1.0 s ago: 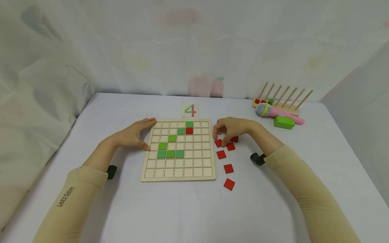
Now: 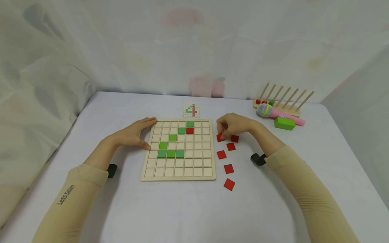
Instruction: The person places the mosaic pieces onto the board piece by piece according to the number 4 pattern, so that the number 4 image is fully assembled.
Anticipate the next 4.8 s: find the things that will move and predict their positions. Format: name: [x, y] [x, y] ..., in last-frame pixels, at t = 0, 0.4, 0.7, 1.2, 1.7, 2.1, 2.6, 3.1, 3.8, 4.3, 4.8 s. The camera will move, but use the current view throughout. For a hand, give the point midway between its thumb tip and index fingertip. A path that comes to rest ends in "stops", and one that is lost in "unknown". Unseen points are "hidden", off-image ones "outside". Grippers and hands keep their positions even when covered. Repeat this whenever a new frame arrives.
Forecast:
red square mosaic tile: [220, 138] [217, 134] [213, 131] [201, 129] [190, 128] [187, 130] [191, 136] stops
right hand: [218, 136] [213, 133] [208, 131] [196, 128] [187, 125] [183, 127] [186, 134] [186, 135] [186, 136] [191, 133] [210, 132]

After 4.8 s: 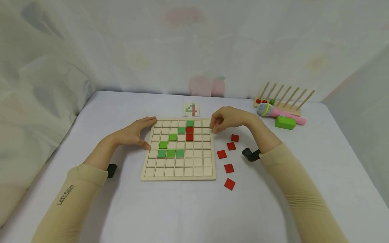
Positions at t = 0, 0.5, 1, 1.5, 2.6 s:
right hand: [210, 131] [230, 132] [231, 138] [231, 139] [230, 133]

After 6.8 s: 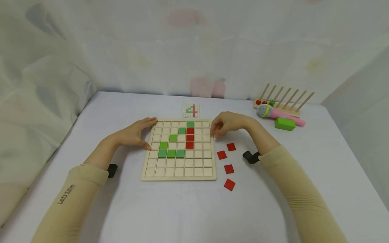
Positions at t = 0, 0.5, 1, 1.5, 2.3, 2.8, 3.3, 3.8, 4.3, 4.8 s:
red square mosaic tile: [231, 147] [231, 147] [231, 147] [231, 147] [230, 144] [228, 140] [216, 139] [201, 142] [192, 147] [189, 153]
right hand: [211, 137] [224, 140] [227, 146] [228, 148] [227, 144] [223, 139] [210, 139] [196, 141] [187, 144] [184, 150]

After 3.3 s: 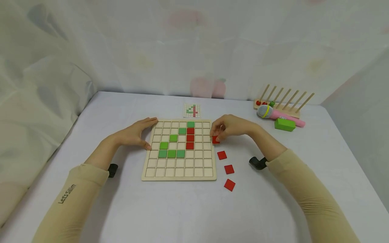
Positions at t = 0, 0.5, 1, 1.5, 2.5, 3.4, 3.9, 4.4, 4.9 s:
red square mosaic tile: [216, 140] [201, 143] [193, 147] [190, 153] stops
right hand: [211, 139] [196, 141] [187, 145] [185, 150] [185, 152] [210, 146] [217, 154] stops

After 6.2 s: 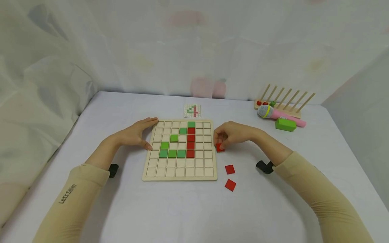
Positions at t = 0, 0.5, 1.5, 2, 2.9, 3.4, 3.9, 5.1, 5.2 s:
red square mosaic tile: [220, 147] [209, 146] [192, 156] [190, 162] stops
right hand: [214, 147] [204, 144] [187, 154] [185, 160] [186, 161] [191, 157] [207, 153] [225, 169] [225, 169]

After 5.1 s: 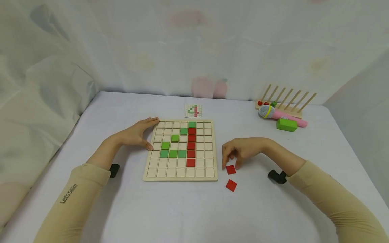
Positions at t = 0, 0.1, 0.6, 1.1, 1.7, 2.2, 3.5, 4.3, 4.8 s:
red square mosaic tile: [230, 169] [230, 169] [230, 170] [231, 168] [225, 159] [212, 153] [191, 167] [190, 172] [190, 173]
right hand: [226, 169] [226, 169] [225, 171] [227, 169] [219, 158] [206, 152] [186, 164] [186, 171] [189, 168]

